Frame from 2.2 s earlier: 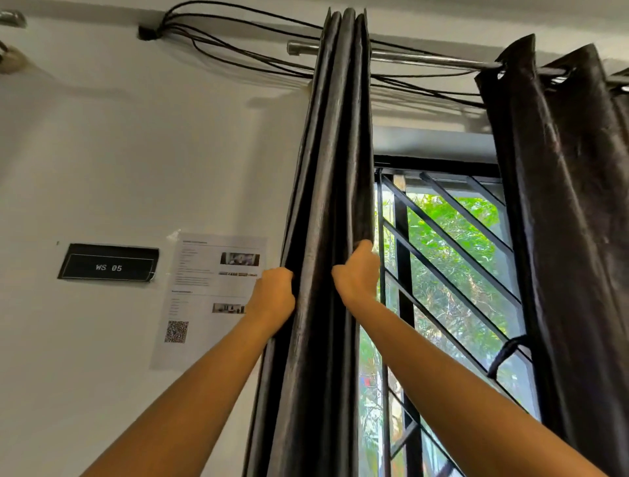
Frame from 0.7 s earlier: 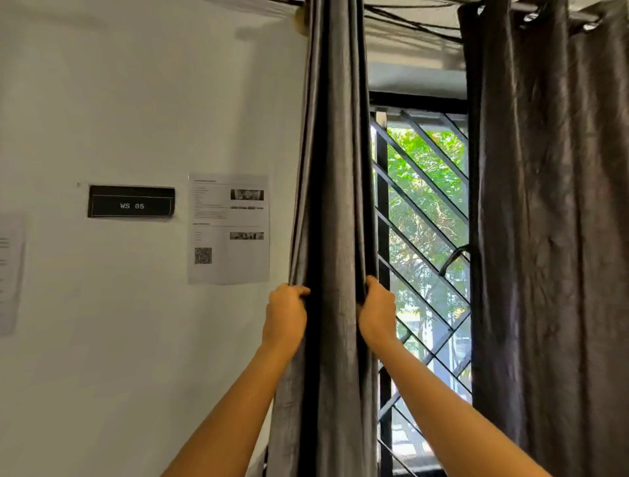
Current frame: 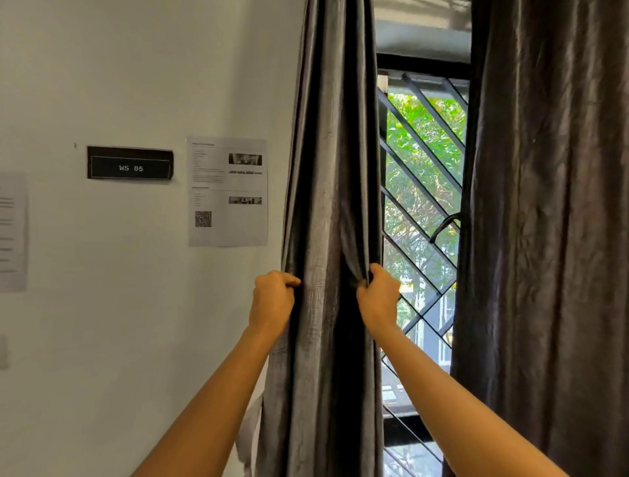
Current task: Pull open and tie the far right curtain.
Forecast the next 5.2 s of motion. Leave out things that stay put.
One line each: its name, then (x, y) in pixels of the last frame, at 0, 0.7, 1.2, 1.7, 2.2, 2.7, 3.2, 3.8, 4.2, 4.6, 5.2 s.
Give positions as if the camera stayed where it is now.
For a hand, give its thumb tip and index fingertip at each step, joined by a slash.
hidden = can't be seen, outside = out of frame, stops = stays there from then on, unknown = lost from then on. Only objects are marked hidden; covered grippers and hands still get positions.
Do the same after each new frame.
grey curtain: (326, 285) (334, 303) (337, 303) (325, 306) (322, 302) (325, 304) (327, 302) (325, 304) (324, 301) stops
grey fabric tieback: (250, 433) (250, 433) (250, 433) (250, 433) (250, 433) (250, 433) (250, 433) (250, 433) (250, 433) (250, 433) (310, 448)
left hand: (282, 284)/(294, 275) (341, 334)/(323, 329) (321, 356)/(317, 361) (318, 361)/(321, 363) (318, 357)/(320, 370) (327, 370)/(328, 364) (322, 386)/(324, 370) (318, 397)/(320, 391) (319, 391)/(318, 391) (312, 391)/(310, 393) (303, 381)/(316, 389)
right hand: (370, 285)/(364, 283) (354, 341)/(350, 336) (363, 370)/(354, 365) (325, 383)/(316, 377) (311, 391)/(308, 383) (322, 382)/(311, 386) (331, 398)/(325, 388) (322, 411)/(316, 403) (317, 410)/(312, 417) (329, 423)/(327, 410) (307, 440)/(318, 395)

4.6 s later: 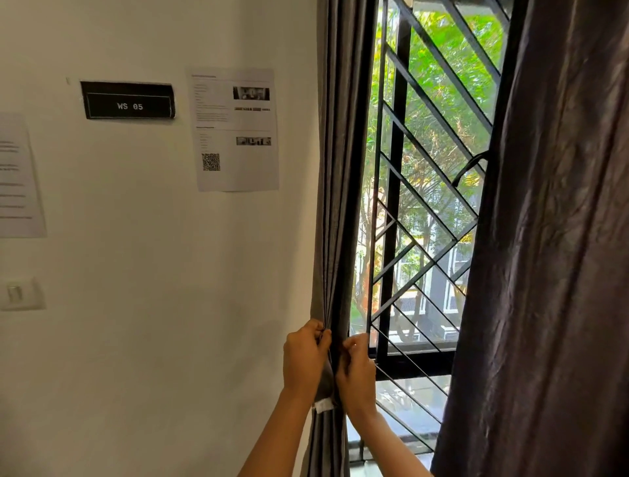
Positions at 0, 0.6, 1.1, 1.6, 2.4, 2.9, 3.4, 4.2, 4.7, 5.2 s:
grey fabric tieback: (325, 388) (327, 374) (351, 347) (354, 343) (356, 346) (348, 343) (340, 340) stops
left hand: (328, 326)/(326, 328) (319, 317)/(332, 325) (319, 320)/(335, 327) (344, 355)/(338, 360) (350, 341)/(347, 340) (333, 338)/(345, 340) (326, 336)/(338, 340) (330, 333)/(340, 338) (332, 330)/(337, 328) (324, 327)/(331, 332)
right hand: (344, 355)/(342, 343) (323, 369)/(333, 330) (333, 353)/(334, 340) (351, 338)/(347, 335) (356, 345)/(348, 342) (357, 340)/(343, 336) (353, 334)/(338, 335) (355, 330)/(341, 335) (356, 331)/(344, 330) (352, 336)/(343, 333)

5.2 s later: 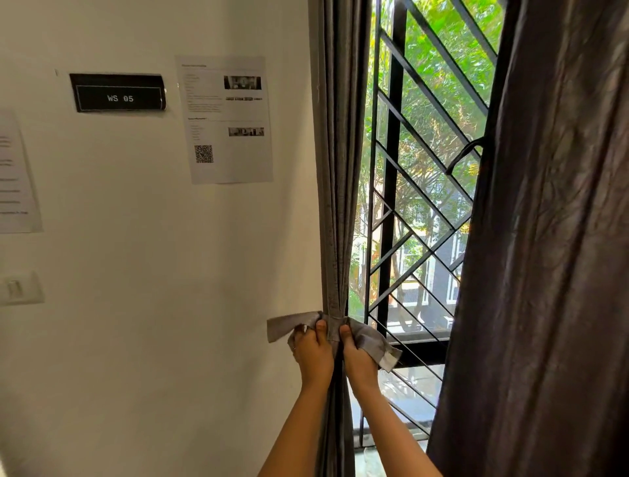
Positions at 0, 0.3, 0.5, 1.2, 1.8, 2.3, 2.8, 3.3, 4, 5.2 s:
grey curtain: (337, 238) (334, 237) (333, 238) (333, 237) (334, 240) (331, 239) (323, 241) (321, 237) (309, 238) (324, 245)
grey fabric tieback: (334, 327) (331, 327) (331, 328) (338, 327) (339, 326) (338, 323) (324, 318) (317, 327) (311, 329) (320, 334)
left hand: (317, 317)/(325, 321) (311, 320)/(325, 327) (311, 320)/(321, 326) (315, 319)/(323, 321) (338, 325)/(341, 324) (340, 343)/(318, 326) (322, 333)/(320, 333) (315, 323)/(319, 336) (314, 328)/(317, 339) (312, 336)/(313, 350)
right hand: (344, 326)/(335, 323) (341, 325)/(332, 328) (340, 325)/(336, 326) (336, 333)/(339, 315) (337, 329)/(346, 331) (332, 325)/(343, 324) (329, 309)/(331, 312) (317, 349)/(315, 350) (313, 317)/(314, 342) (322, 328)/(328, 343)

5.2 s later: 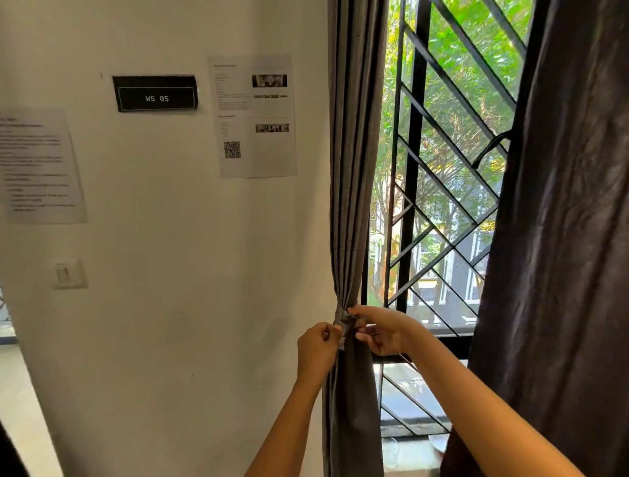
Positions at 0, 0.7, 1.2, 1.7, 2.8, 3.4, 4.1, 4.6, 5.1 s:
grey curtain: (349, 236) (357, 232) (361, 236) (363, 237) outside stops
grey fabric tieback: (344, 321) (356, 310) (354, 314) (357, 306) (367, 281) (367, 281) hidden hidden hidden
dark brown curtain: (562, 241) (562, 241) (562, 241) (562, 241) (562, 241) (562, 241) (562, 241) (562, 241) outside
left hand: (336, 322)/(337, 336) (361, 325)/(359, 335) (364, 363)/(358, 360) (361, 327)/(355, 326) (451, 278)/(432, 262) (558, 235)/(535, 218) (587, 146)/(580, 116) (605, 94)/(610, 58) (596, 75)/(609, 48)
right hand: (346, 314)/(353, 329) (366, 276)/(379, 277) (367, 277)/(381, 276) (376, 280)/(380, 287) (480, 280)/(490, 284) (579, 257)/(591, 265) (615, 180)/(624, 191) outside outside

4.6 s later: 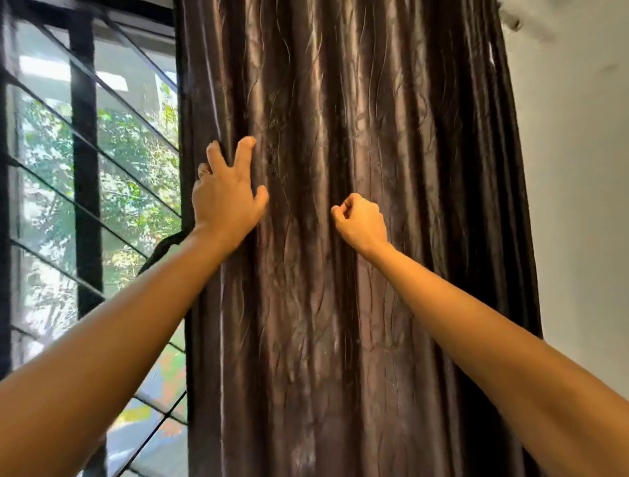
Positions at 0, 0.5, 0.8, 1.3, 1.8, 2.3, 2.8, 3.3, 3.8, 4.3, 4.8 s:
dark brown curtain: (319, 266) (328, 202) (311, 186) (308, 174) (311, 176) (307, 169) (243, 163) (238, 170) (249, 166) (290, 167) (355, 170)
left hand: (260, 187)/(245, 140) (260, 163)/(260, 132) (235, 165)/(244, 148) (211, 168)/(217, 147) (218, 162)/(227, 152) (222, 162)/(230, 155) (203, 159)/(210, 147) (193, 160)/(202, 141) (234, 147)/(193, 77) (292, 114)/(304, 85) (359, 112)/(365, 90)
right hand: (337, 205)/(344, 214) (397, 160)/(419, 143) (385, 152)/(390, 141) (268, 111)/(264, 99) (350, 131)/(369, 130) (369, 138)/(370, 136) (225, 70)/(233, 67) (227, 113)/(230, 105) (275, 154)/(270, 147) (318, 142)/(313, 132) (363, 137)/(359, 129)

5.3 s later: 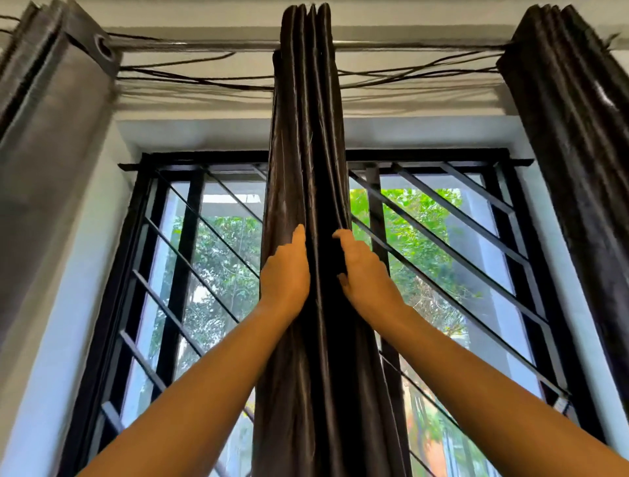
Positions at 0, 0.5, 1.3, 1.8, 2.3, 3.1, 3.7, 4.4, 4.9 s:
dark brown curtain: (316, 290) (323, 310) (298, 335) (310, 334) (318, 335) (308, 339) stops
left hand: (293, 255)/(299, 217) (309, 323)/(315, 297) (294, 340)/(305, 304) (323, 325)/(322, 337) (317, 331)/(317, 334) (307, 332)/(304, 337) (307, 335)/(301, 343) (313, 335)/(304, 338) (310, 339)/(304, 349)
right hand: (342, 270)/(332, 236) (336, 336)/(318, 325) (318, 356)/(318, 315) (322, 358)/(330, 317) (332, 359)/(322, 337) (309, 371)/(310, 352) (328, 375)/(319, 348) (330, 376)/(321, 354) (318, 376)/(314, 350)

